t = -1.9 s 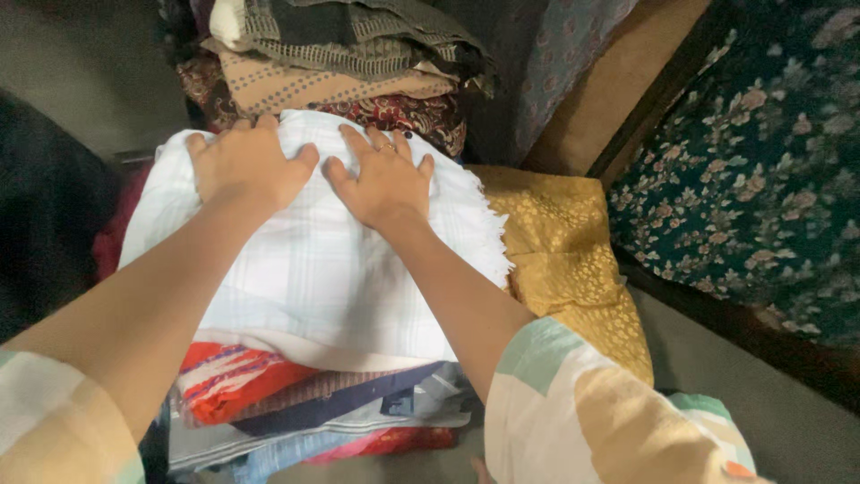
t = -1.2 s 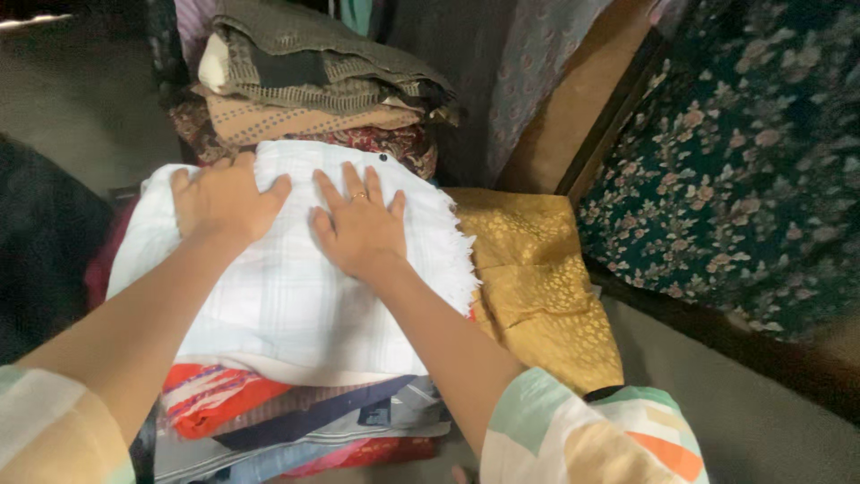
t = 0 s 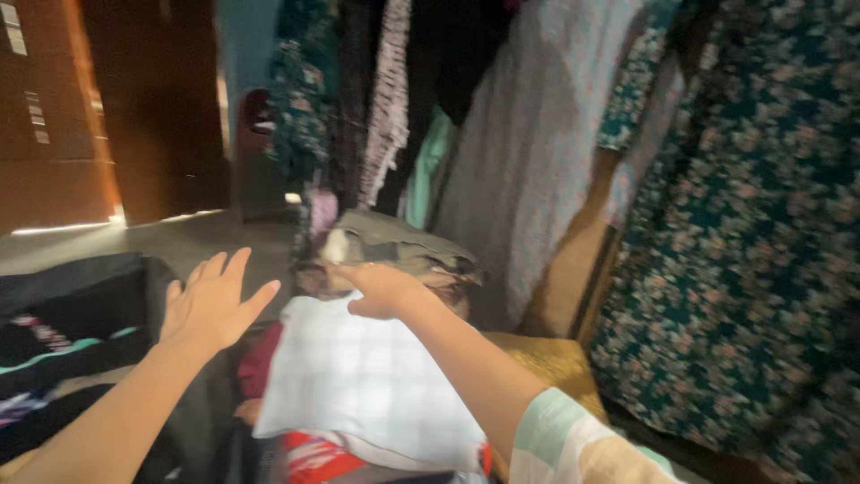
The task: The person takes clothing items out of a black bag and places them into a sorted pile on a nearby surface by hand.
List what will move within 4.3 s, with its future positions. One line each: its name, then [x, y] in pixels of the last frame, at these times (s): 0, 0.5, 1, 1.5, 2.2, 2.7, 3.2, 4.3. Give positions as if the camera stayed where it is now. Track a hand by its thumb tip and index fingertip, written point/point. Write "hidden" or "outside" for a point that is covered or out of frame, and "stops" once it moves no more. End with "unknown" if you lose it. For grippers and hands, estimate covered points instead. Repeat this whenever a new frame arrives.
pink and blue patterned cloth: hidden outside outside outside outside outside outside [419, 369]
left hand: [274, 289]/[241, 250] [28, 334]/outside outside outside outside outside outside [361, 288]/[398, 305]
right hand: [354, 309]/[329, 270] [61, 372]/[27, 339] outside outside outside outside outside [404, 351]/[415, 304]

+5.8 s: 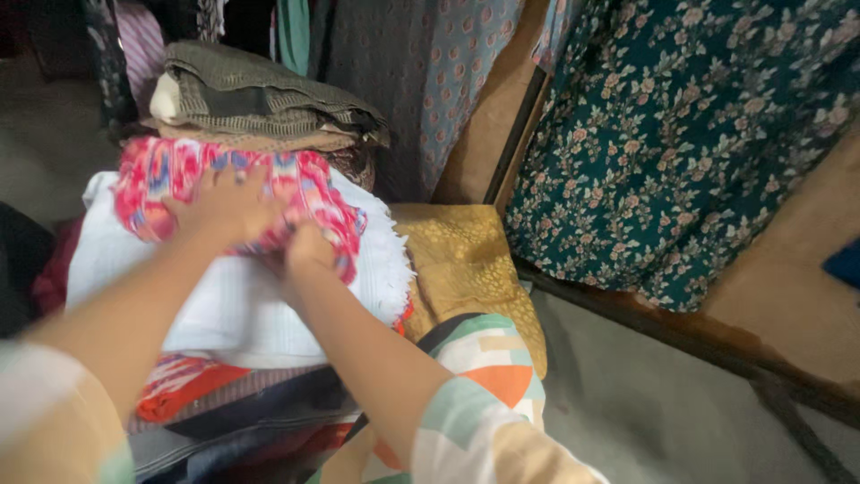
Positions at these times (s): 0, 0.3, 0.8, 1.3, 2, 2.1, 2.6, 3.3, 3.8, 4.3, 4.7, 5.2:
pink and blue patterned cloth: [242, 195] [263, 211] [270, 232] [270, 230] [275, 238] [275, 238] [309, 235] [299, 232] stops
left hand: [287, 192]/[264, 165] [285, 233]/[267, 190] [231, 163]/[212, 137] [253, 190]/[224, 181] [250, 193]/[218, 202] [250, 193]/[218, 202] [241, 185]/[220, 202] [153, 245]/[100, 202] outside outside outside outside
right hand: [292, 215]/[280, 222] [364, 208]/[388, 194] [260, 143]/[256, 107] [260, 180]/[262, 187] [256, 183]/[263, 190] [257, 183]/[263, 190] [252, 206]/[255, 191] [193, 238]/[170, 205] outside outside outside outside

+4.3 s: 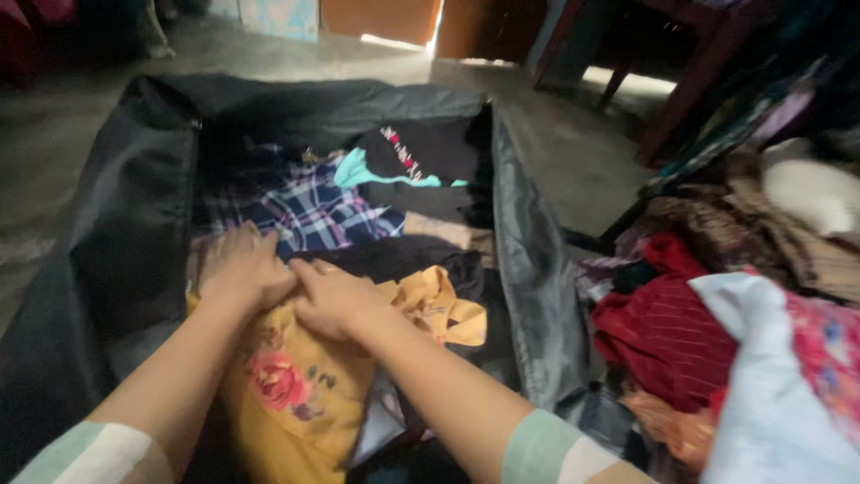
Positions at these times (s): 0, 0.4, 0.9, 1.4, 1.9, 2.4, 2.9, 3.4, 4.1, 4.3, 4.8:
yellow floral garment: [296, 370] [301, 358] [289, 349] [293, 392] [305, 444] outside outside [537, 336] [613, 372] [577, 388] [522, 411]
left hand: [299, 263]/[270, 229] [246, 207]/[227, 201] [276, 209]/[256, 193] [324, 266]/[303, 239] [364, 345]/[349, 312] [392, 428]/[375, 383] [299, 357]/[284, 356] [436, 140]/[430, 157] [477, 85]/[462, 100] [431, 126]/[432, 119] [403, 219]/[391, 212]
right hand: [302, 301]/[297, 258] [308, 281]/[303, 238] [300, 269]/[303, 244] [307, 302]/[314, 286] [355, 394]/[361, 347] [380, 460]/[379, 424] outside/[371, 415] [498, 331]/[448, 313] [650, 307]/[628, 283] [677, 274]/[640, 252] [630, 306]/[636, 267]

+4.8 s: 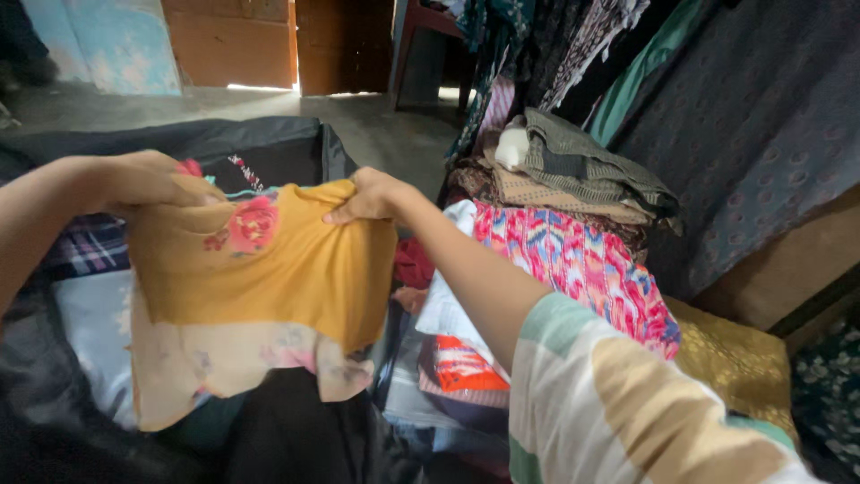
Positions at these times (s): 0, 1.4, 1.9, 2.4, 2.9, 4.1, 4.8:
yellow floral garment: [255, 276] [231, 277] [231, 252] [253, 246] [404, 148] [617, 133] [596, 138]
left hand: [199, 199]/[196, 199] [165, 216]/[140, 200] [236, 317]/[225, 265] [213, 284]/[239, 256] [367, 135]/[385, 116] [546, 168]/[574, 137] [522, 175]/[508, 136]
right hand: [330, 217]/[349, 199] [307, 238]/[317, 205] [244, 325]/[230, 268] [298, 277]/[272, 254] [465, 159]/[442, 119] [623, 216]/[626, 155] [600, 181]/[608, 131]

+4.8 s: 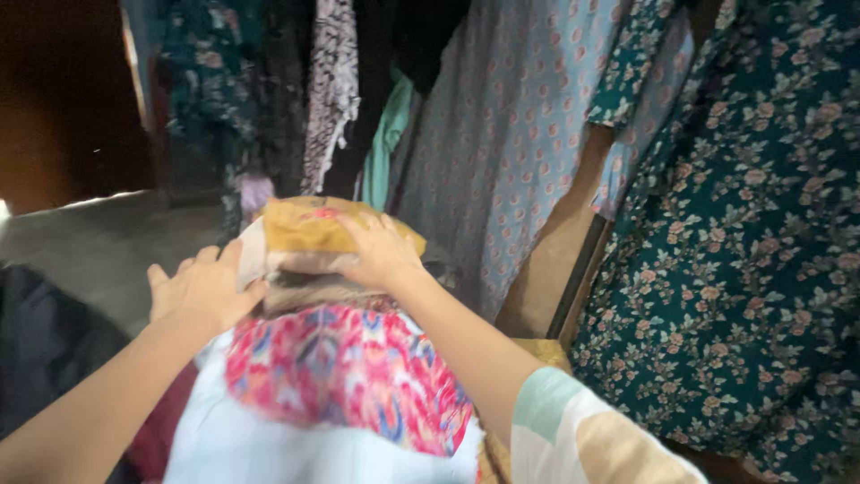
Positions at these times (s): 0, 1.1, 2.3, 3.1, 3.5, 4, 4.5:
yellow floral garment: [322, 231] [350, 213] stops
left hand: [262, 287]/[233, 245] outside outside outside outside outside outside
right hand: [348, 268]/[338, 217] outside outside outside outside outside outside

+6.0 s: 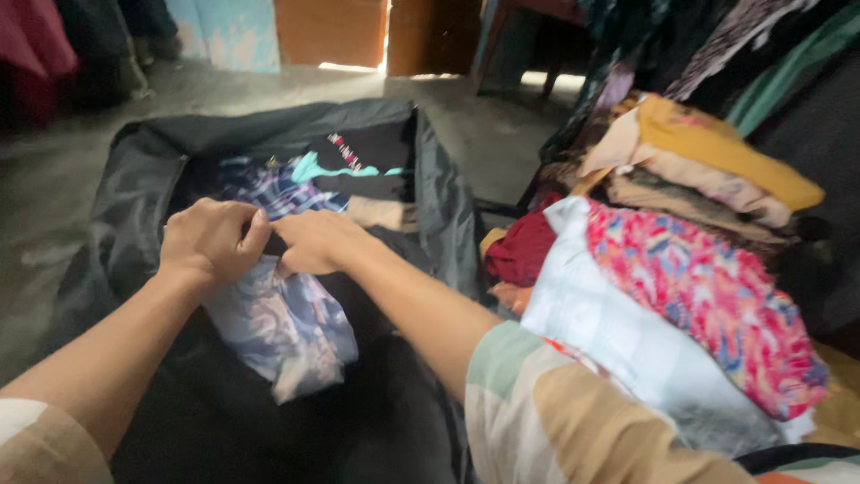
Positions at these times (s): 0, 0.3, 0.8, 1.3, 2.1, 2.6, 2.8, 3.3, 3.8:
bundle of light blue floral and black clothes: [289, 316] [376, 254] [657, 258] [665, 257] [553, 150] [706, 112] [705, 146] [689, 173] [700, 191]
left hand: [267, 215]/[262, 225] [408, 121]/[395, 130] [708, 214]/[697, 162] [732, 249]/[714, 203] [509, 112]/[538, 117] outside [675, 68]/[634, 61] [655, 136]/[622, 115] [676, 153]/[645, 120]
right hand: [288, 272]/[286, 240] [406, 186]/[391, 176] [737, 228]/[721, 239] [752, 242]/[732, 238] [684, 27]/[660, 48] outside [851, 115]/[849, 133] [784, 171]/[842, 150] [801, 222]/[843, 203]

